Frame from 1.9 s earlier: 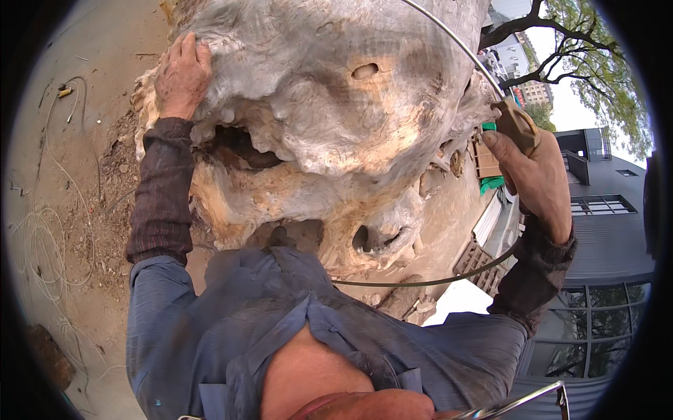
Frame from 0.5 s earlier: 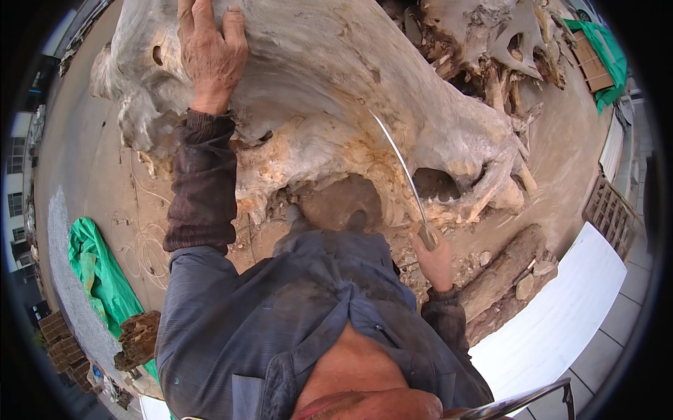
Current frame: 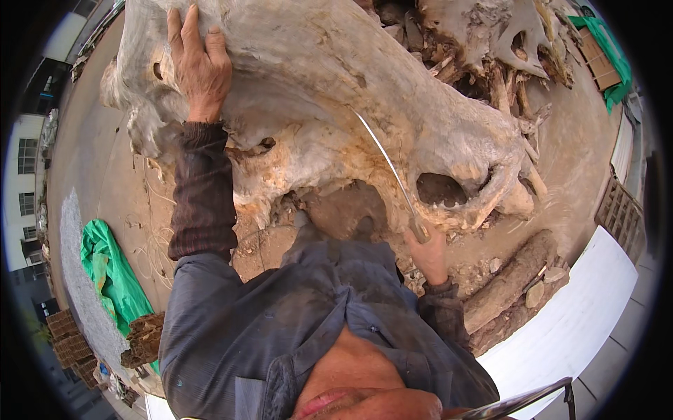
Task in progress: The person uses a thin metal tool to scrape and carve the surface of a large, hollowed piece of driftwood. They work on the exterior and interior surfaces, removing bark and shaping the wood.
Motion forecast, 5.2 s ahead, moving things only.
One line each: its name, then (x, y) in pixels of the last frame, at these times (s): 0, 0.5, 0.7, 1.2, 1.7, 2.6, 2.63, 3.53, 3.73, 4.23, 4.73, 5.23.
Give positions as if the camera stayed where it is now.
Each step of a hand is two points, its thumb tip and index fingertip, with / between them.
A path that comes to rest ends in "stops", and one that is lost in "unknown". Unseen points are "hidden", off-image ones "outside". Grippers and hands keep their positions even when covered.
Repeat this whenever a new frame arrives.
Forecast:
air blow gun with long metal nozzle and hose: (411, 213) (397, 215) (386, 218) (391, 217) (390, 220) (381, 220) (379, 219) (375, 214) (377, 209) (383, 220) (403, 257) (420, 253)
left hand: (219, 27)/(199, 5) (215, 28)/(194, 7) (212, 29)/(193, 8) (213, 30)/(195, 6) (214, 29)/(199, 8) (218, 31)/(206, 10) (218, 30)/(207, 9) (215, 34)/(205, 9) (216, 32)/(205, 7) (214, 36)/(204, 12) (282, 46)/(295, 20) (329, 75)/(348, 58)
right hand: (404, 229)/(413, 224) (393, 227)/(404, 228) (387, 231)/(399, 231) (388, 229)/(398, 231) (386, 233)/(397, 235) (372, 228)/(383, 233) (372, 229)/(383, 232) (365, 227)/(378, 226) (367, 222)/(379, 222) (373, 234)/(385, 235) (395, 268)/(403, 272) (414, 265)/(420, 271)

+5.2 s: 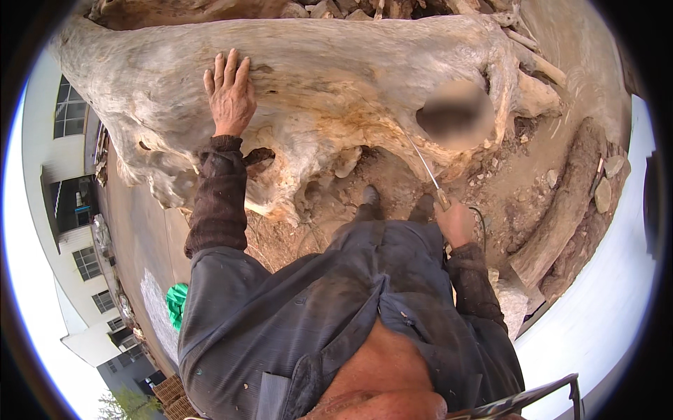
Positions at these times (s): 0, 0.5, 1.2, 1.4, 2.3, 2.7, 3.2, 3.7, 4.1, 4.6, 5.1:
air blow gun with long metal nozzle and hose: (437, 189) (454, 205) (445, 195) (457, 184) (525, 199) (547, 191) (556, 168) (574, 141) (590, 142) (606, 140) (584, 85)
left hand: (248, 80)/(250, 60) (358, 226)/(358, 217) (344, 126)/(349, 110) (306, 91)/(312, 71) (299, 74)/(292, 50) (303, 76)/(288, 52) (309, 75)/(288, 57) (444, 126)/(436, 114) (483, 163)/(478, 162) (494, 220)/(487, 218) (549, 127)/(543, 125)
right hand: (434, 204)/(446, 209) (452, 219)/(462, 224) (439, 210)/(450, 211) (447, 200)/(460, 202) (522, 212)/(531, 213) (544, 201)/(548, 207) (554, 178)/(558, 185) (574, 149)/(577, 157) (587, 144)/(588, 156) (605, 150)/(607, 154) (589, 99)/(594, 101)

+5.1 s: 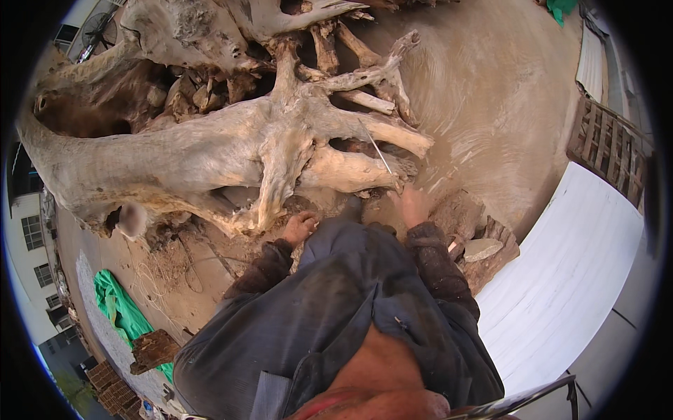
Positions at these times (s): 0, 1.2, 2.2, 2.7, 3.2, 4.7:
air blow gun with long metal nozzle and hose: (391, 174) (368, 86) (483, 104) (538, 93) (524, 27) outside
left hand: (312, 221)/(314, 215) (369, 261)/(366, 258) (375, 235)/(373, 232) (433, 150)/(426, 150) (474, 88)/(466, 86) (437, 74)/(432, 78)
right hand: (389, 194)/(405, 195) (378, 96)/(388, 92) (483, 118)/(491, 118) (541, 106)/(546, 104) (525, 37)/(527, 41) outside

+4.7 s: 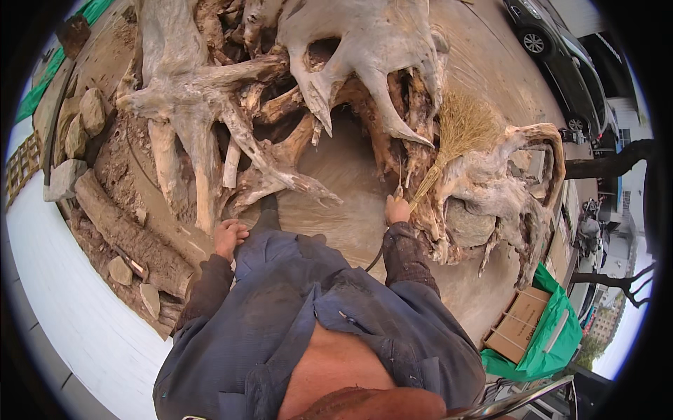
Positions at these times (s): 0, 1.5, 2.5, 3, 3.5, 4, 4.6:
air blow gun with long metal nozzle and hose: (400, 186) (412, 125) (410, 133) (415, 151) (371, 113) (353, 82) (340, 72)
left hand: (235, 226)/(237, 221) (228, 232)/(230, 231) (226, 234)/(229, 232) (229, 223)/(232, 219) (231, 226)/(232, 223) (229, 251)/(232, 251) (225, 268)/(227, 265)
right hand: (389, 195)/(395, 206) (404, 132)/(411, 142) (402, 143)/(408, 152) (406, 161)/(413, 170) (364, 129)/(375, 134) (348, 97)/(360, 102) (336, 84)/(347, 88)

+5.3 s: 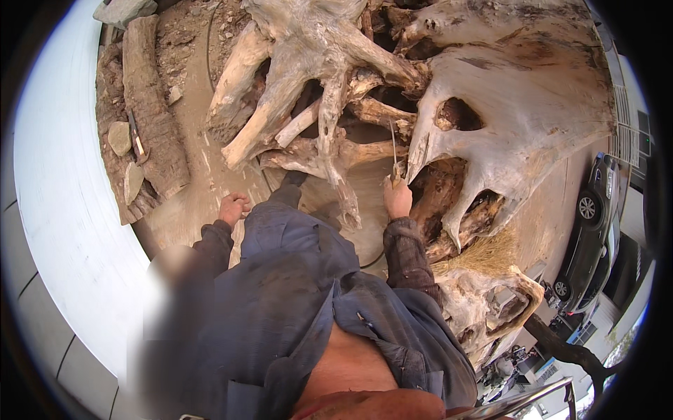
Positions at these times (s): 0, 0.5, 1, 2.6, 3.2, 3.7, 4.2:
air blow gun with long metal nozzle and hose: (395, 163) (355, 181) (383, 254) (398, 256) (390, 203) (396, 188) (399, 181)
left hand: (243, 201)/(247, 197) (245, 211)/(247, 207) (256, 256)/(258, 254) (307, 254)/(308, 247) (354, 146)/(356, 135) (368, 134)/(361, 124) (380, 185)/(386, 174)
right hand: (382, 178)/(391, 184) (348, 198)/(357, 199) (375, 259)/(381, 259) (385, 263)/(390, 263) (379, 210)/(383, 211) (384, 180)/(385, 180) (389, 173)/(388, 172)

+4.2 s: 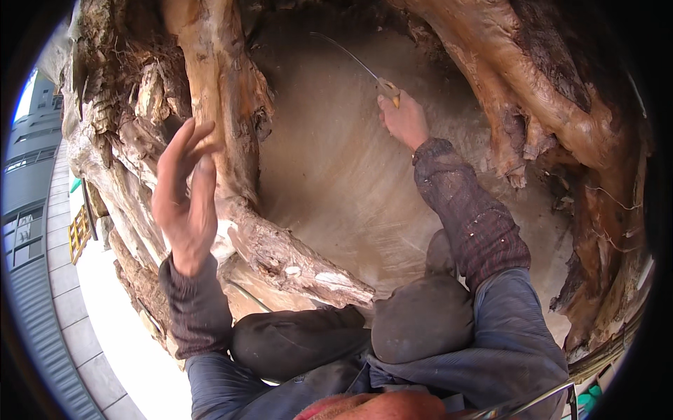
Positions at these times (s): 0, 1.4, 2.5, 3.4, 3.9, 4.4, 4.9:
air blow gun with long metal nozzle and hose: (380, 82) (311, 69) stops
left hand: (203, 164)/(187, 124) (209, 106)/(186, 98) (207, 110)/(190, 102) (211, 101)/(194, 96) (211, 101)/(194, 96) (213, 98)/(191, 94) (210, 103)/(190, 97)
right hand: (381, 100)/(388, 101) (331, 52)/(361, 49) (277, 3)/(278, 5) outside outside outside outside

